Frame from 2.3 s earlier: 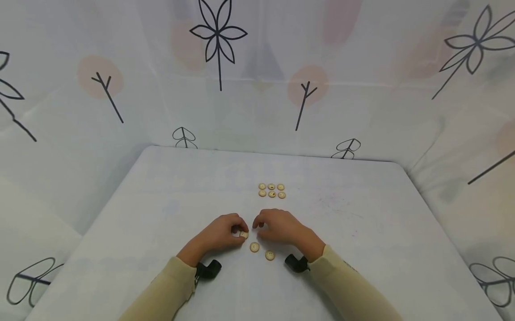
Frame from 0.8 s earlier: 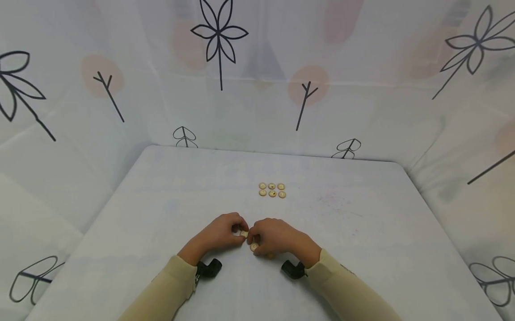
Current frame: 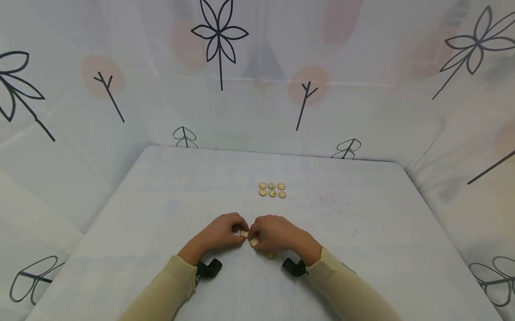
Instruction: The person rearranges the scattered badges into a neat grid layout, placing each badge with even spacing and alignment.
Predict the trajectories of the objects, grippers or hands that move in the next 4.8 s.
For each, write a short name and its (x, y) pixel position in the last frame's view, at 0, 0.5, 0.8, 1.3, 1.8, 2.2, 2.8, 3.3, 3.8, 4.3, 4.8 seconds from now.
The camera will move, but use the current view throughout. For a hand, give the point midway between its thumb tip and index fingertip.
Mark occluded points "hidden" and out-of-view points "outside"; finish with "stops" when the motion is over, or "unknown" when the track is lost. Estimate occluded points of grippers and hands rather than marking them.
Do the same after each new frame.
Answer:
round cream badge: (254, 242) (255, 235) (257, 228) (263, 216) (271, 210) (277, 207) (282, 204) stops
right hand: (260, 246) (262, 238) (263, 230) (269, 219) (278, 212) (284, 208) (289, 205) (291, 205) (291, 205) (291, 206) (288, 209)

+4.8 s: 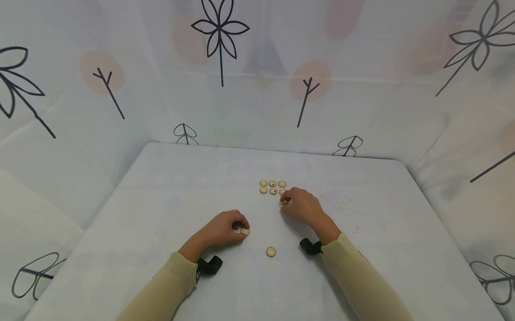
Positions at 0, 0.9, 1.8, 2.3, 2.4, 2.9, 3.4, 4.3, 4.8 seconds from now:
round cream badge: (270, 251) (270, 251) (270, 251) (270, 251) (270, 251) (270, 251) (270, 250) (269, 241) (268, 229)
right hand: (289, 206) (283, 219) (278, 241) (277, 249) (277, 250) (278, 253) (279, 252) (278, 244) (275, 232)

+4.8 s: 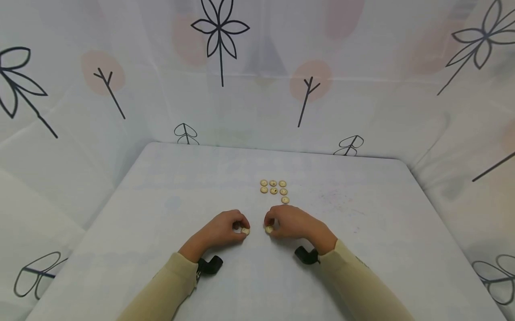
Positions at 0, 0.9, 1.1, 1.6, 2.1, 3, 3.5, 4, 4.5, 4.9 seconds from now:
round cream badge: (245, 231) (246, 230) (246, 231) (247, 229) (247, 225) (251, 215) (255, 209) (258, 204) (261, 202) (264, 200)
round cream badge: (269, 229) (271, 212) (272, 210) (274, 203) stops
left hand: (255, 233) (255, 233) (255, 233) (256, 231) (257, 227) (261, 217) (264, 211) (266, 207) (270, 203) (272, 201)
right hand: (276, 232) (278, 215) (279, 213) (280, 205) stops

